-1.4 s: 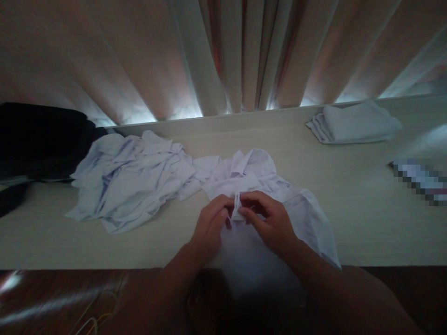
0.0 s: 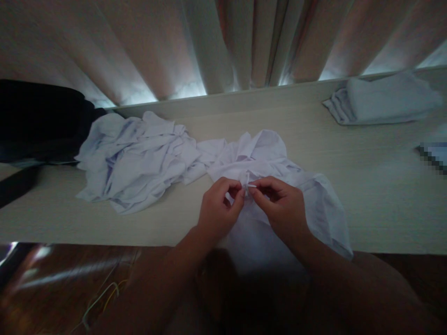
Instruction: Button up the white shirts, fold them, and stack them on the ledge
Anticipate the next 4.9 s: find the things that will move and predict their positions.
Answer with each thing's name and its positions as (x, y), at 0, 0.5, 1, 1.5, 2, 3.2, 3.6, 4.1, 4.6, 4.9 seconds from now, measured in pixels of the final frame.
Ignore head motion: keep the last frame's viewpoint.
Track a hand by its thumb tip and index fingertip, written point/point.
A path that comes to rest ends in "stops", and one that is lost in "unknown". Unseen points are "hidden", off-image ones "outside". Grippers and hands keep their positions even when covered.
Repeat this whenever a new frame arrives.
left hand: (243, 192)/(242, 192) (244, 194)/(244, 195) (244, 193)/(243, 197) (242, 191)/(244, 193) (243, 193)/(248, 191) (243, 189)/(244, 199) (244, 191)/(243, 202) stops
right hand: (251, 191)/(251, 188) (252, 188)/(251, 189) (252, 189)/(252, 191) (255, 190)/(248, 187) (250, 192)/(247, 190) (248, 193)/(246, 193) (247, 193)/(252, 187) (244, 196)/(251, 192) stops

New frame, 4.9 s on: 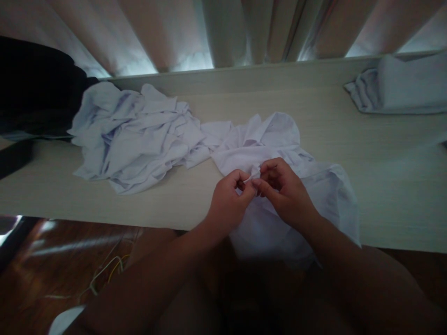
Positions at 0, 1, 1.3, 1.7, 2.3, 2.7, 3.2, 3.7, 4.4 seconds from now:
white collared shirt: (279, 188) (281, 188) (281, 191) (277, 198) (272, 193) (282, 190) (246, 194) (251, 199) (251, 195)
left hand: (254, 182)/(253, 191) (259, 178)/(255, 185) (258, 184)/(249, 189) (227, 170)/(219, 173) unknown
right hand: (254, 182)/(260, 175) (257, 176)/(260, 174) (255, 182)/(259, 179) (285, 169)/(283, 179) (332, 201)/(341, 208) (257, 253)/(247, 242) (301, 202)/(315, 198) (323, 197)/(313, 209) (284, 190)/(286, 183)

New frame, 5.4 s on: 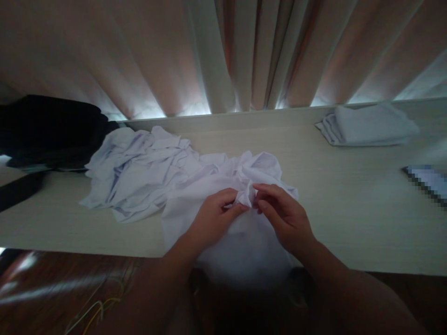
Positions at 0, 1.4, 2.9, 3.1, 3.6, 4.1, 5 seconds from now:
left hand: (247, 206)/(249, 208) (261, 213)/(265, 213) (253, 205)/(251, 201) (253, 204)/(250, 201) (251, 205)/(249, 202) (249, 202)/(251, 202) (253, 205)/(254, 201)
right hand: (261, 205)/(255, 188) (260, 205)/(255, 192) (254, 204)/(254, 199) (251, 206)/(251, 201) (252, 205)/(252, 204) (252, 205)/(253, 202) (256, 206)/(260, 205)

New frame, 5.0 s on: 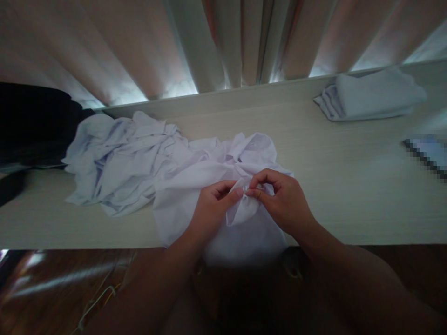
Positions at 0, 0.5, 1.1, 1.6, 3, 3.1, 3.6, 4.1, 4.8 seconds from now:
left hand: (244, 189)/(247, 185) (249, 191)/(248, 187) (247, 192)/(244, 192) (245, 191)/(243, 188) (245, 194)/(243, 199) (243, 194)/(242, 199) (242, 194)/(240, 202) (244, 194)/(245, 199) (243, 203)/(241, 210)
right hand: (248, 190)/(252, 189) (246, 189)/(245, 184) (243, 193)/(247, 190) (248, 191)/(248, 188) (251, 200)/(247, 199) (250, 200)/(245, 198) (252, 204)/(243, 202) (252, 199)/(246, 199) (245, 208)/(244, 203)

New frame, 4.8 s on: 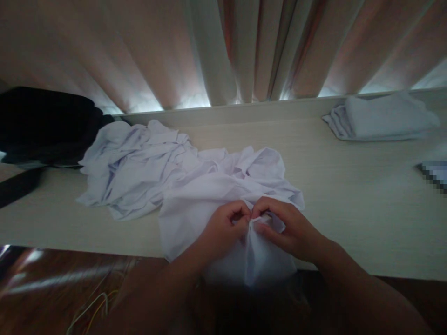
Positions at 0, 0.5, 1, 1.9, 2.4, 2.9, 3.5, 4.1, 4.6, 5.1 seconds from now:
white collared shirt: (234, 216) (250, 224) (255, 241) (250, 248) (235, 299) outside hidden hidden hidden (244, 197)
left hand: (251, 220)/(249, 227) (225, 211)/(220, 203) unknown
right hand: (255, 226)/(253, 221) (299, 184)/(298, 191) (284, 190)/(282, 192) (280, 196)/(281, 188) (301, 230)/(302, 223) unknown

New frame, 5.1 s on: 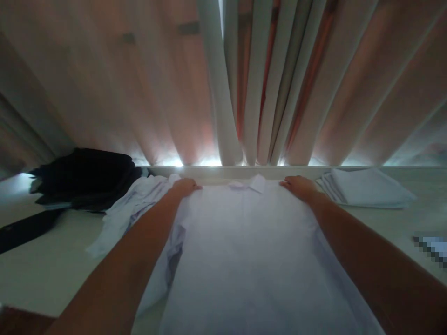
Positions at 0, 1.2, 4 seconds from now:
left hand: (204, 186)/(200, 184) (241, 203)/(241, 193) (199, 239)/(206, 231)
right hand: (280, 181)/(287, 184) (280, 203)/(279, 195) (260, 149)/(258, 150)

